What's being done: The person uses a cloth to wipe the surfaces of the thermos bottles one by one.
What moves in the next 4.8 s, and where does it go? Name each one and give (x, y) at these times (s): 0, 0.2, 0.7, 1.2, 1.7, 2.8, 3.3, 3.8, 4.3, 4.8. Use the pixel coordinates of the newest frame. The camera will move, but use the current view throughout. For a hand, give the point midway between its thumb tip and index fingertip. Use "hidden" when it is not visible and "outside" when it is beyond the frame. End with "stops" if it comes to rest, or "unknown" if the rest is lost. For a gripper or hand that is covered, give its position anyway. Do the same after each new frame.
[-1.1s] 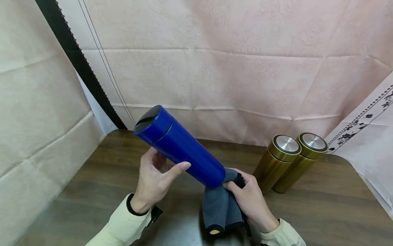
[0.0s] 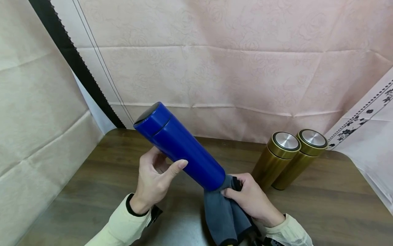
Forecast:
blue thermos bottle: (182, 148) (177, 144) (178, 146) (172, 143) stops
gray cleaning cloth: (225, 213) (231, 211) (224, 205) (233, 212) (222, 204) (223, 204) (231, 210) (223, 209) (233, 205) (226, 207)
left hand: (182, 151) (179, 149) (179, 150) (174, 149) (176, 151) (176, 149) (173, 149) (174, 148) (173, 149) (174, 152)
right hand: (219, 191) (224, 193) (222, 182) (227, 192) (220, 183) (221, 183) (225, 189) (219, 185) (229, 184) (223, 183)

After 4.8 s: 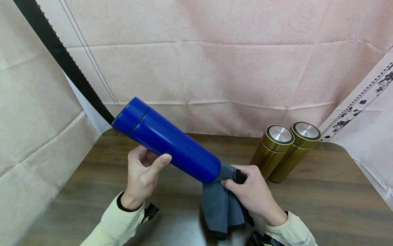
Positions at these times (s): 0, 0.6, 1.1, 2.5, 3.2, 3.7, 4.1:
blue thermos bottle: (168, 141) (166, 139) (166, 140) (145, 132) (132, 134) (132, 135) hidden
gray cleaning cloth: (222, 202) (226, 196) (222, 206) (245, 182) (243, 195) (244, 192) hidden
left hand: (168, 149) (166, 147) (166, 147) (147, 133) (134, 133) (133, 134) unknown
right hand: (218, 179) (224, 174) (216, 182) (245, 157) (236, 162) (239, 163) unknown

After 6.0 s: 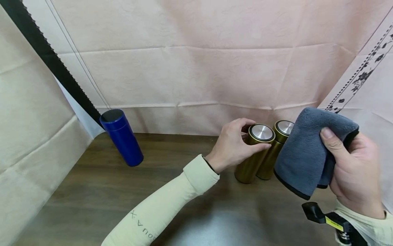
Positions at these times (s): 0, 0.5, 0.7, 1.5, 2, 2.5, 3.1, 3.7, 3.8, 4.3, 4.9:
gray cleaning cloth: (309, 150) (291, 149) (271, 159) (225, 153) (211, 156) (205, 157) (207, 169) (208, 172) (205, 169) (198, 164) (209, 176)
gold thermos bottle: (253, 155) (227, 151) (208, 151) (191, 152) (190, 152) (189, 150) (190, 150) (190, 151) (190, 150) (191, 144) (190, 150)
left hand: (262, 136) (231, 129) (211, 130) (192, 134) stops
right hand: (321, 125) (300, 126) (275, 133) (230, 142) (212, 150) (205, 156) (198, 176) (204, 170) (204, 165) (191, 162) (186, 183)

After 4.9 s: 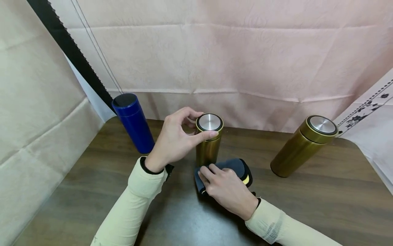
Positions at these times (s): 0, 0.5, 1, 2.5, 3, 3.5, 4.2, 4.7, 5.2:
gray cleaning cloth: (225, 172) (220, 167) (212, 157) (208, 156) (219, 175) (212, 175) (222, 154) (225, 162) (224, 176)
gold thermos bottle: (208, 145) (207, 145) (209, 136) (208, 136) (208, 142) stops
right hand: (200, 177) (217, 161) (200, 153) (198, 150) (195, 171) (210, 173) (226, 136) (217, 138) (220, 158)

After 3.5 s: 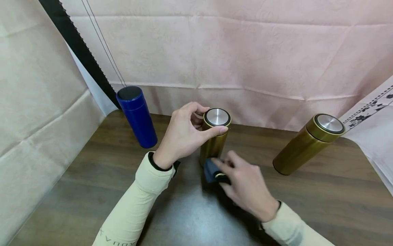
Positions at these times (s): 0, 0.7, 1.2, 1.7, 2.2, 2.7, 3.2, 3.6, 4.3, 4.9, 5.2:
gray cleaning cloth: (216, 172) (228, 150) (229, 158) (228, 172) (233, 153) (230, 149) (230, 162) (229, 157) (231, 143) (228, 159) (234, 156)
right hand: (214, 170) (232, 133) (222, 135) (224, 155) (231, 138) (222, 119) (212, 134) (223, 143) (219, 131) (215, 146) (224, 142)

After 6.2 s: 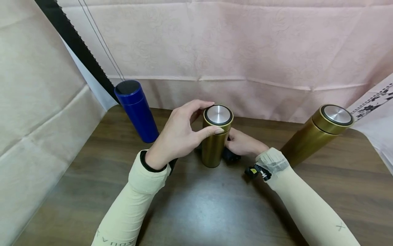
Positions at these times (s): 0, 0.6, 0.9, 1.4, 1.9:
gray cleaning cloth: (230, 154) (241, 151) (236, 143) (225, 170) hidden
right hand: (216, 138) (240, 139) (236, 132) (224, 147) unknown

